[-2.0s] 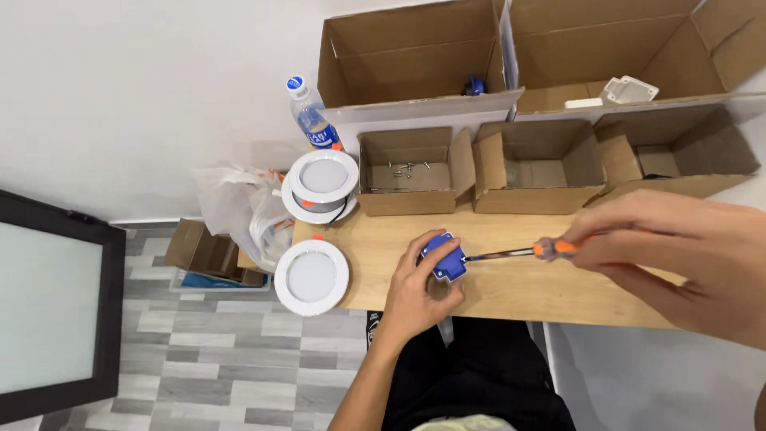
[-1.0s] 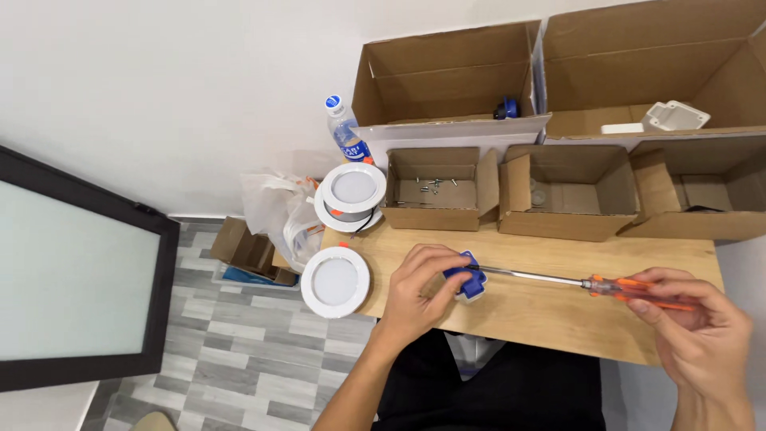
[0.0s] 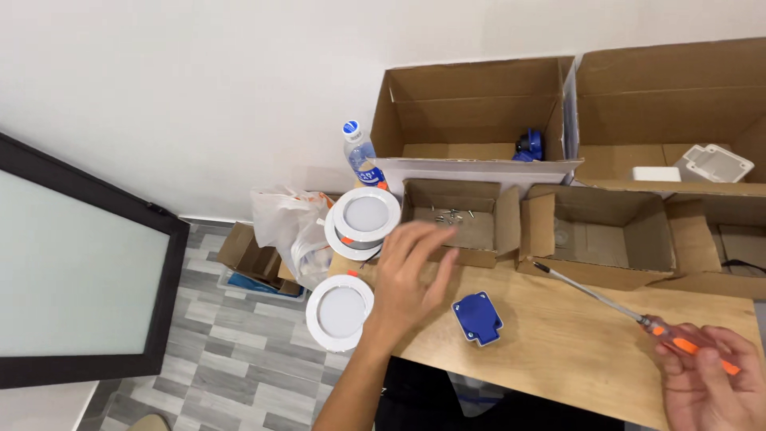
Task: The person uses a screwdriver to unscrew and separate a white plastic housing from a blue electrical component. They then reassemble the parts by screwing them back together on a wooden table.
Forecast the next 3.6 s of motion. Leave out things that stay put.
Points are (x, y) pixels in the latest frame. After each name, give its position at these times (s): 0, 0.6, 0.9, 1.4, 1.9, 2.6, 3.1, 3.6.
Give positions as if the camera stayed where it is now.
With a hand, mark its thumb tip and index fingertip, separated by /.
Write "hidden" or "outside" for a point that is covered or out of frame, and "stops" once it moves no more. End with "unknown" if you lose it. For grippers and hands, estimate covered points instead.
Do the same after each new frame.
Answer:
orange-handled screwdriver: (646, 322) outside (658, 412) (592, 371) (563, 358) (555, 356) (543, 349) (530, 335)
left hand: (450, 249)/(449, 229) (481, 334)/(486, 303) (490, 337)/(472, 302) stops
right hand: (697, 350)/(701, 334) (758, 406)/(734, 400) (705, 397)/(685, 413) (685, 422)/(673, 365) (620, 403)/(619, 349) (592, 401)/(591, 344) (564, 383)/(556, 332) (587, 331)/(535, 329)

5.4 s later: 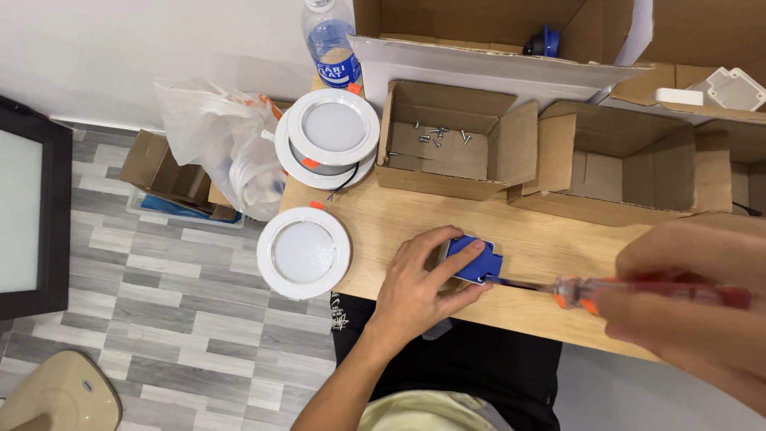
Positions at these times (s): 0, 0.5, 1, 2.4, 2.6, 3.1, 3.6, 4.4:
orange-handled screwdriver: (586, 293) hidden hidden (564, 287) (575, 301) stops

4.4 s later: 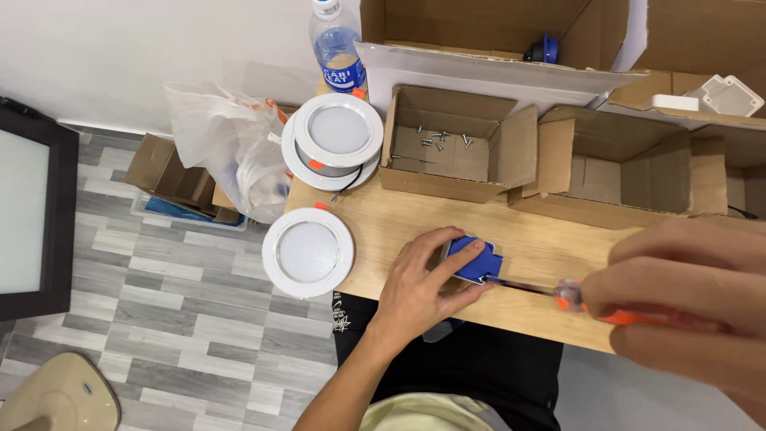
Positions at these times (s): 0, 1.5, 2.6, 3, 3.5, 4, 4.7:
orange-handled screwdriver: (580, 297) (609, 306) (624, 324) (618, 295) (613, 283) (604, 282) (647, 308)
blue electrical socket with white housing: (473, 261) (474, 261) (484, 258) (491, 262) (492, 256) (501, 256) (490, 257)
small metal screw: (483, 279) (484, 280) hidden hidden hidden hidden (472, 154)
left hand: (489, 281)/(478, 243) (489, 281)/(480, 244) (499, 289)/(495, 273) (493, 272)/(505, 280) (493, 271)/(500, 275) (483, 221)/(490, 217) (472, 277)/(498, 240)
right hand: (601, 313)/(619, 319) (641, 369)/(613, 311) (679, 364)/(670, 333) (665, 320)/(680, 305) (654, 306)/(665, 296) (644, 307)/(655, 293) (716, 315)/(695, 294)

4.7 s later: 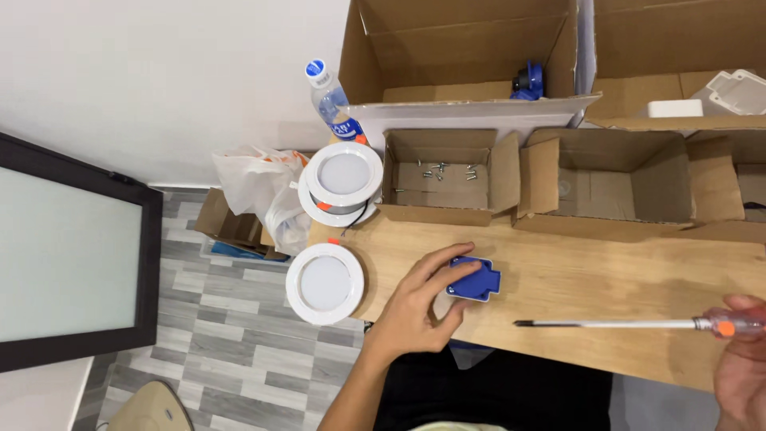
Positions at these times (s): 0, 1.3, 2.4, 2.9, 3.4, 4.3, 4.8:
orange-handled screwdriver: (694, 324) (587, 318) (558, 323) (513, 323) (515, 331) (510, 301) (520, 296)
small metal screw: (451, 291) (475, 300) (471, 299) (467, 300) (467, 309) (456, 308) (460, 309)
left hand: (462, 299)/(478, 263) (499, 304)/(476, 270) (495, 302)/(472, 269) (494, 316)/(464, 273) (492, 305)/(464, 272) (493, 310)/(470, 268) (491, 310)/(469, 267)
right hand: outside/(751, 307) (608, 335)/(617, 297) (525, 310)/(649, 372) (471, 327)/(561, 327) (516, 349)/(528, 332) (534, 313)/(546, 328) (545, 304)/(523, 300)

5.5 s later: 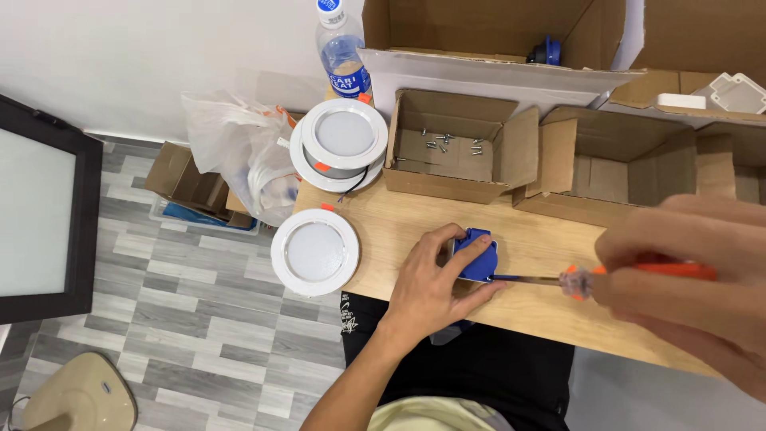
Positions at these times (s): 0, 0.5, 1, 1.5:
orange-handled screwdriver: (580, 283) (592, 278) (595, 303) (598, 298)
right hand: (605, 295)/(590, 285) (603, 302)/(628, 277) (627, 337)/(623, 338) (630, 328)/(619, 299)

